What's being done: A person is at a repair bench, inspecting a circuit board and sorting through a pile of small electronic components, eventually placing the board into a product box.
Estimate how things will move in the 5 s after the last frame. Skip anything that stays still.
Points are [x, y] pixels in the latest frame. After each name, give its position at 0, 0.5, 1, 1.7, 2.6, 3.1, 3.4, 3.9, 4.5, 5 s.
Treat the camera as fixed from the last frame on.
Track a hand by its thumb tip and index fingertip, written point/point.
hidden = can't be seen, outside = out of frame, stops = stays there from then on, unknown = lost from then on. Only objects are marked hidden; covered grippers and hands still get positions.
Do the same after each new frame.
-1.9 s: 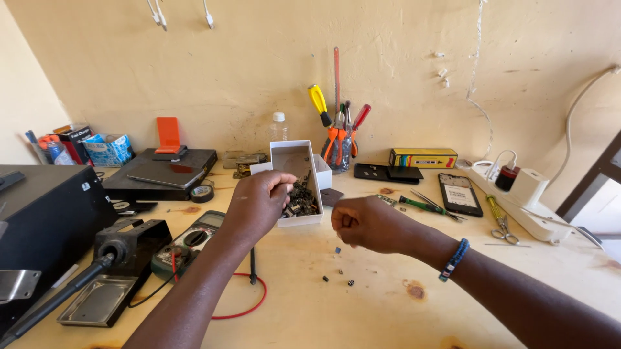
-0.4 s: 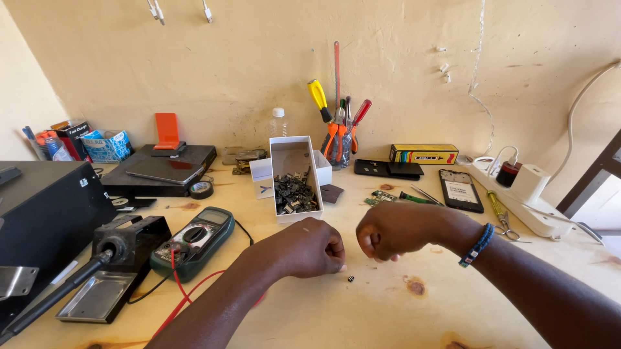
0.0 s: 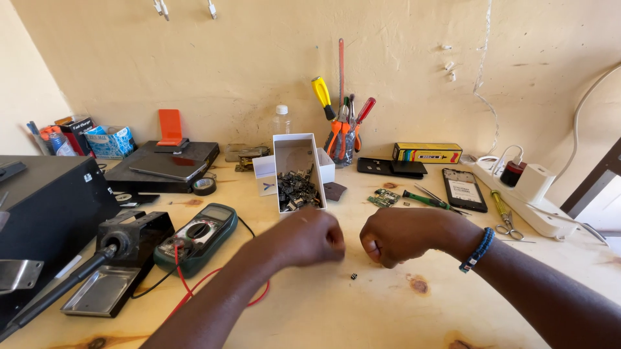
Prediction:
white box base holding small components: [299, 175] [299, 175] [299, 175] [299, 175] [295, 183] [323, 244] [329, 244] stops
white Vivo box lid: [325, 167] [325, 167] [325, 167] [325, 167] [325, 167] [293, 171] [294, 146] [300, 160] [326, 179] [333, 210]
left hand: [346, 256]/[336, 252] [295, 185]/[301, 179] [287, 180]/[293, 175] [281, 182]/[282, 176] [275, 195]/[271, 187] [296, 223]/[304, 218] [266, 167]/[259, 179] [279, 171]/[262, 157] [297, 209]/[290, 162] [284, 267]/[290, 175]
right hand: [393, 257]/[385, 262] [355, 240]/[354, 239] [355, 261]/[343, 263] [345, 232]/[336, 229] [336, 172]/[324, 171] [335, 174]/[325, 158] [334, 163]/[331, 165] [355, 175]/[362, 161] [368, 181]/[349, 160] [372, 239]/[345, 190]

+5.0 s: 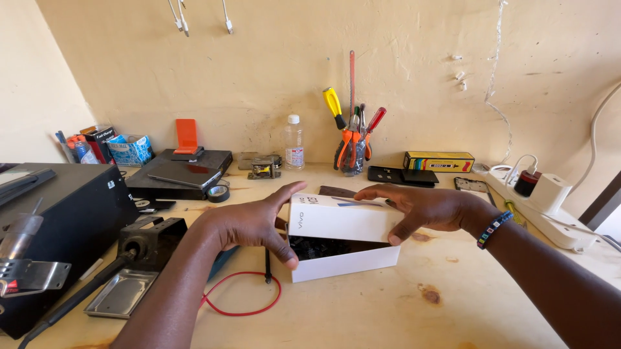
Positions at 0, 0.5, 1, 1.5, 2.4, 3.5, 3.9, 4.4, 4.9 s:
white box base holding small components: [343, 260] [343, 260] [343, 260] [346, 256] [290, 189] [178, 174] [221, 183] [221, 187] [154, 179]
white Vivo box lid: [344, 217] [345, 212] [342, 217] [343, 227] [291, 173] [174, 159] [218, 172] [217, 177] [153, 171]
dark-screened smartphone: [183, 174] [183, 174] [183, 174] [183, 174] [183, 174] [255, 150] [250, 148] [222, 158] [166, 158]
left hand: [297, 272]/[303, 182] [298, 252]/[309, 193] [292, 257]/[303, 202] [305, 262]/[303, 212] [267, 159]/[266, 177] [142, 143]/[153, 176] [181, 150]/[198, 177] [187, 150]/[182, 169] [192, 159]/[179, 159]
right hand: [384, 246]/[356, 197] [384, 257]/[357, 191] [387, 256]/[357, 197] [396, 267]/[357, 205] [328, 137]/[322, 154] [265, 141]/[267, 143] [290, 132]/[288, 132] [240, 189]/[236, 149] [195, 169]/[190, 152]

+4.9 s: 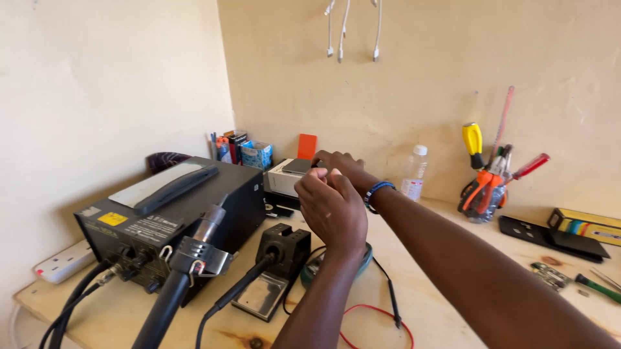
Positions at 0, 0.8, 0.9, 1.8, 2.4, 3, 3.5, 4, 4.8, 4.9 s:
white box base holding small components: [286, 184] [315, 182] stops
white Vivo box lid: [287, 177] [316, 176] stops
dark-screened smartphone: [299, 167] [321, 166] stops
green circuit board: [550, 275] [550, 275] [550, 275] [603, 270] outside outside outside outside outside outside
small metal charging port: hidden hidden hidden hidden [523, 292] hidden hidden [508, 274] [499, 279] [498, 281]
left hand: [334, 174]/[323, 172] [340, 171]/[337, 168] [359, 177]/[355, 174] [455, 261]/[454, 265] [486, 275]/[487, 254] [495, 318]/[487, 283] [480, 302]/[484, 280] [460, 272]/[472, 252] [502, 285]/[504, 282] [500, 284]/[502, 281]
right hand: [316, 180]/[313, 164] [425, 211]/[418, 203] [466, 216]/[458, 210] [538, 256]/[511, 247] [576, 292]/[555, 283] [538, 298]/[533, 293] [535, 300]/[537, 306] [519, 274]/[511, 276] [514, 285]/[511, 287] [514, 287]/[513, 286]

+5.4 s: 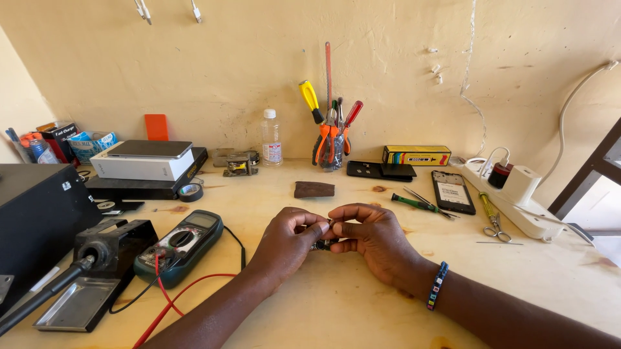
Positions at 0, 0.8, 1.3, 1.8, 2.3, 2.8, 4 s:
left hand: [324, 223]/[330, 228] [321, 223]/[322, 226] [318, 232]/[324, 225] [324, 231]/[323, 224] [323, 225]/[323, 219] [326, 225]/[326, 219] [327, 225]/[328, 215]
right hand: [333, 226]/[332, 219] [329, 233]/[325, 218] [327, 232]/[328, 220] [328, 226]/[326, 222] [332, 229]/[331, 229] stops

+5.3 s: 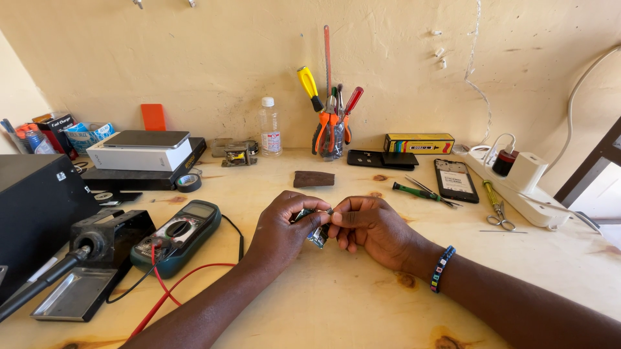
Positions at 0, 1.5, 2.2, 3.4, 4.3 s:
green circuit board: [312, 228] [312, 227] [318, 216] stops
small metal charging port: [330, 211] [330, 212] [344, 198] [340, 202] [339, 209]
left hand: [325, 213]/[326, 201] [323, 215]/[322, 209] [315, 205]/[311, 193] stops
right hand: [333, 218]/[333, 221] [333, 219]/[334, 221] [346, 202]/[344, 203] [344, 204]/[338, 207] [339, 213]/[340, 214]

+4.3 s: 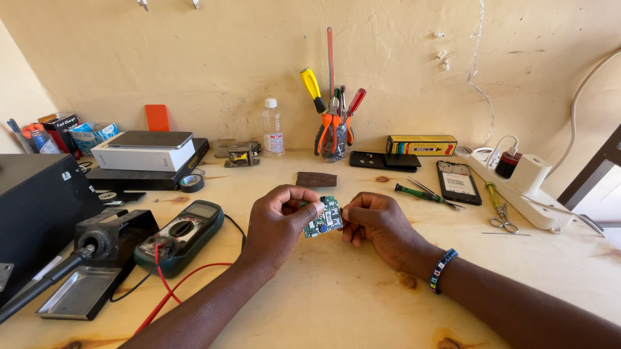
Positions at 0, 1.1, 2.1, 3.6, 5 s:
small metal charging port: [342, 210] [342, 216] [340, 212] [339, 209] [339, 235]
left hand: [320, 207]/[317, 197] [310, 204]/[308, 195] [311, 205]/[309, 196] [310, 204]/[309, 196] [307, 209]/[307, 200]
right hand: [341, 214]/[343, 216] [345, 219]/[342, 210] [343, 215]/[344, 213] [341, 214]/[342, 212] [369, 209]/[367, 203]

